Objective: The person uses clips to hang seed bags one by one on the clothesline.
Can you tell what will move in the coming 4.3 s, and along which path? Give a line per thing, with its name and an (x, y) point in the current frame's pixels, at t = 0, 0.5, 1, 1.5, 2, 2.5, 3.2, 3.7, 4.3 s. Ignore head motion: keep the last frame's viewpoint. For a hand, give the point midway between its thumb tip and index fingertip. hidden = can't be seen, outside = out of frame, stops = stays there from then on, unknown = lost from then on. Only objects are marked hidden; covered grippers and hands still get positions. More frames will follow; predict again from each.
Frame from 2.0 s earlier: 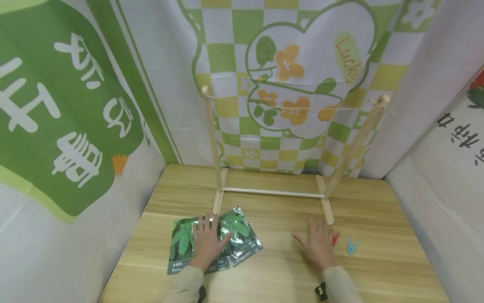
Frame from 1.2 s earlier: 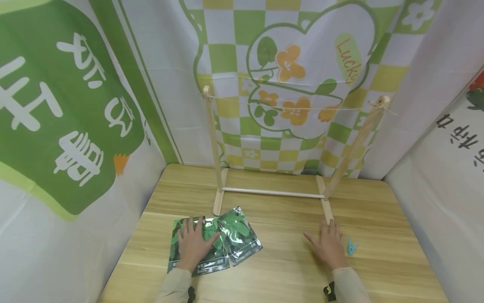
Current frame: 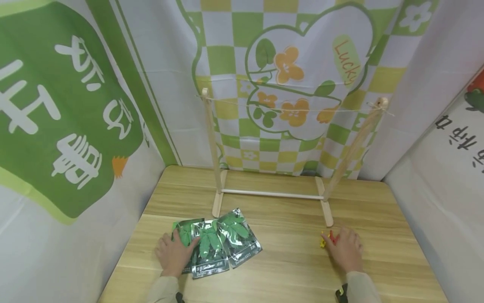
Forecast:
left hand: (182, 231) (175, 234) (176, 236) (174, 237) (173, 236) (174, 235) (172, 233) stops
right hand: (324, 228) (339, 232) (343, 238) (340, 239) (342, 241) (344, 243) (338, 238) stops

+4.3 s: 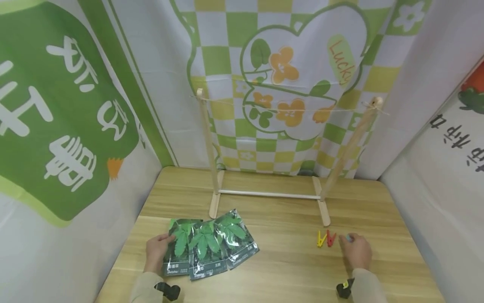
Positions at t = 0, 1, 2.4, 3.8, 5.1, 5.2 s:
green seed bag: (180, 247) (166, 238) (182, 212) (188, 193) (195, 178) (196, 177)
blue clip: (349, 239) (345, 239) (340, 219) (339, 191) (329, 167) (328, 165)
left hand: (167, 233) (148, 226) (162, 204) (167, 186) (175, 171) (175, 170)
right hand: (336, 233) (337, 230) (332, 211) (331, 184) (322, 163) (321, 161)

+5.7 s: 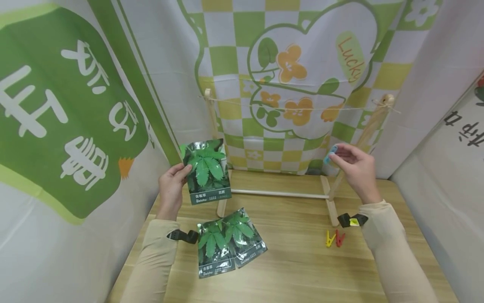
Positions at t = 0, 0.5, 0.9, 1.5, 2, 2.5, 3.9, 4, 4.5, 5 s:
green seed bag: (207, 171) (211, 164) (216, 160) (222, 153) (229, 149) (235, 146) (243, 141) stops
blue clip: (330, 155) (321, 144) (315, 131) (292, 112) (271, 99) (253, 102) (245, 112) stops
left hand: (185, 164) (188, 158) (192, 153) (199, 146) (207, 142) (214, 137) (217, 136) (216, 135) (212, 134) (211, 138)
right hand: (324, 151) (314, 139) (308, 128) (287, 109) (266, 95) (248, 95) (241, 108) (242, 108) (246, 113) (255, 123)

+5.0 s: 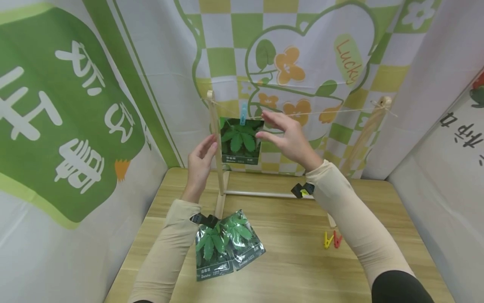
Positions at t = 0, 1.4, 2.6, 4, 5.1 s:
left hand: (209, 140) (202, 159) (203, 173) (198, 188) (198, 205)
right hand: (253, 124) (280, 146) (295, 165) (309, 185) (316, 196)

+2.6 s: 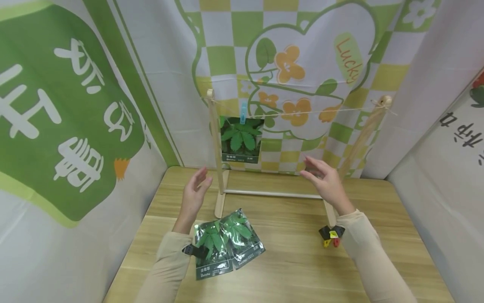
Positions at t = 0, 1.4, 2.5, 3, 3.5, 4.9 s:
left hand: (203, 172) (197, 187) (198, 204) (198, 212) (199, 219) (202, 232)
right hand: (295, 164) (309, 184) (316, 196) (320, 202) (321, 210) (327, 239)

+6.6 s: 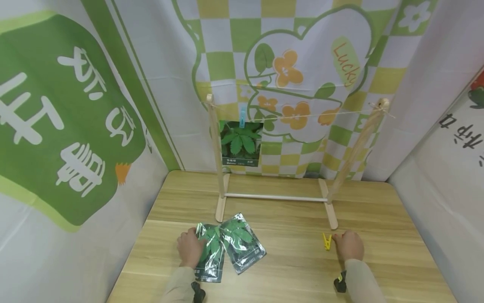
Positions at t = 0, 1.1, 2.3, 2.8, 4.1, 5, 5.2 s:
green seed bag: (208, 252) (204, 252) (190, 247) (199, 243) (204, 226) (208, 216) (208, 213)
red clip: (339, 238) (340, 235) (339, 235) (339, 231) (336, 209) (334, 197) (335, 192)
left hand: (195, 232) (189, 230) (173, 226) (179, 224) (183, 208) (187, 199) (187, 197)
right hand: (328, 237) (330, 230) (327, 228) (327, 224) (324, 202) (324, 190) (324, 187)

